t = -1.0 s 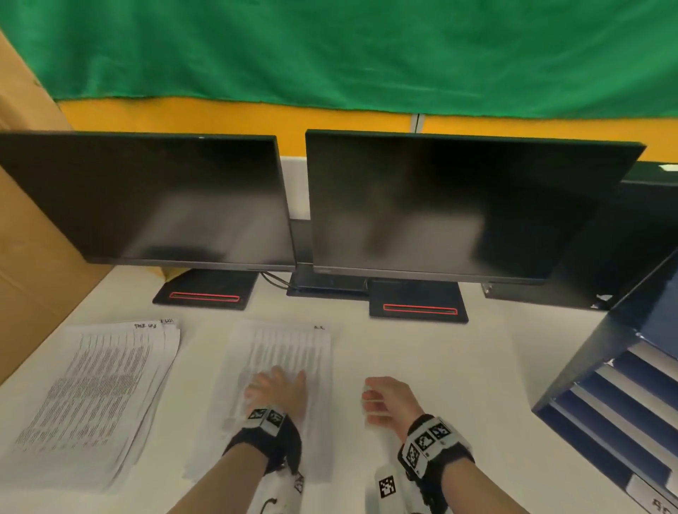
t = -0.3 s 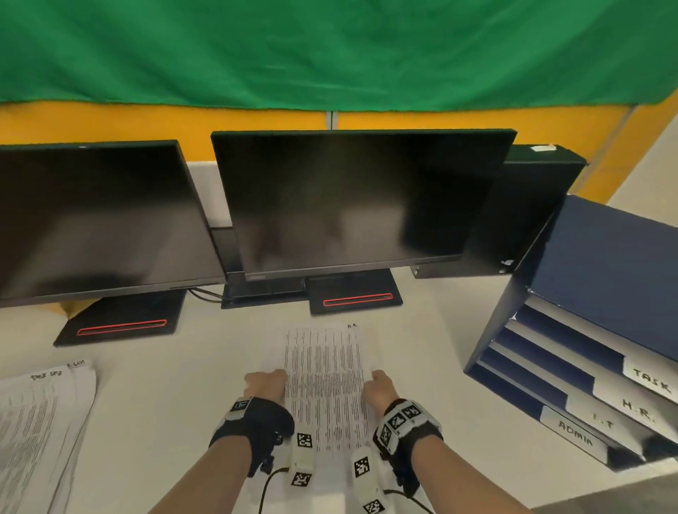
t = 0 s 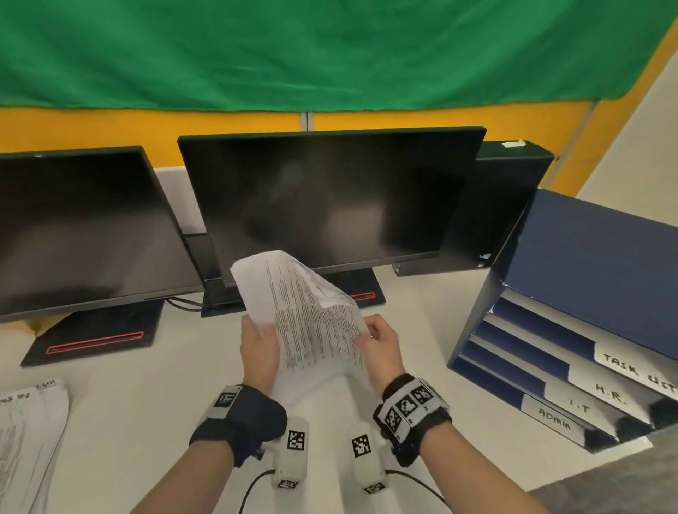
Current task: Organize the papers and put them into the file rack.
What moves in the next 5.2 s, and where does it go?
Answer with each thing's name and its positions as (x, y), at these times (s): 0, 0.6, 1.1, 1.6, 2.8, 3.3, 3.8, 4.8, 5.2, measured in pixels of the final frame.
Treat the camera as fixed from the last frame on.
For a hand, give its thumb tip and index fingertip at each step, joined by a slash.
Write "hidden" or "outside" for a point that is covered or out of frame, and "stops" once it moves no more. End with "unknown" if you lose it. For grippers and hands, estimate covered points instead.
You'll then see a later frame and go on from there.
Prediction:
stack of printed papers marked H.R.: (305, 323) (348, 315) (521, 433) (566, 398) hidden hidden hidden hidden hidden
stack of printed papers marked Task List: (19, 456) (19, 456) (19, 456) (19, 456) (19, 456) outside (235, 401) (235, 314) (255, 318)
left hand: (270, 327)/(263, 316) (300, 315)/(303, 304) (457, 380)/(467, 374) (495, 405)/(503, 386) (211, 390)/(201, 374) (112, 437)/(55, 472) (236, 379)/(229, 380) (251, 329)/(237, 313) (246, 328)/(243, 313)
right hand: (358, 344)/(353, 334) (389, 324)/(388, 309) (576, 455)/(568, 446) (628, 410)/(619, 408) (334, 388)/(320, 385) (267, 394)/(254, 395) (309, 365)/(315, 355) (309, 305)/(315, 291) (327, 305)/(329, 295)

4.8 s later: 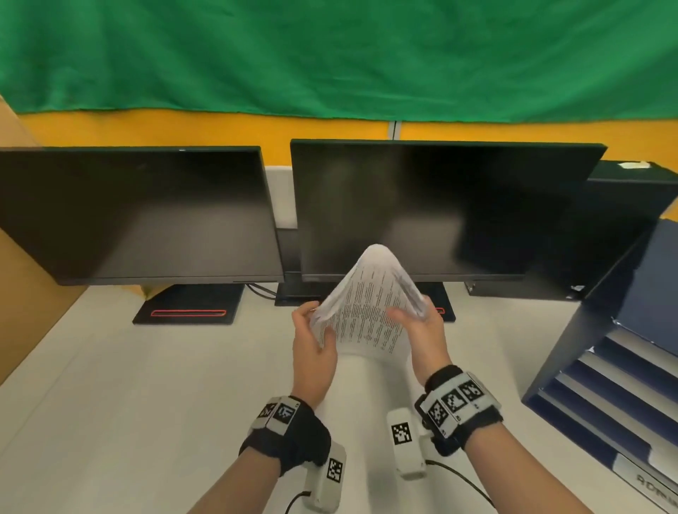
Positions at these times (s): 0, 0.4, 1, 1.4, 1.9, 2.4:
stack of printed papers marked Task List: (369, 307) (363, 313) (525, 384) outside outside outside
left hand: (330, 324)/(319, 307) (321, 323)/(320, 308) (441, 352)/(456, 348) (587, 423)/(605, 416) (622, 419)/(644, 397) (629, 371)/(624, 361)
right hand: (388, 310)/(396, 298) (403, 313)/(406, 303) (566, 408)/(560, 395) outside outside outside

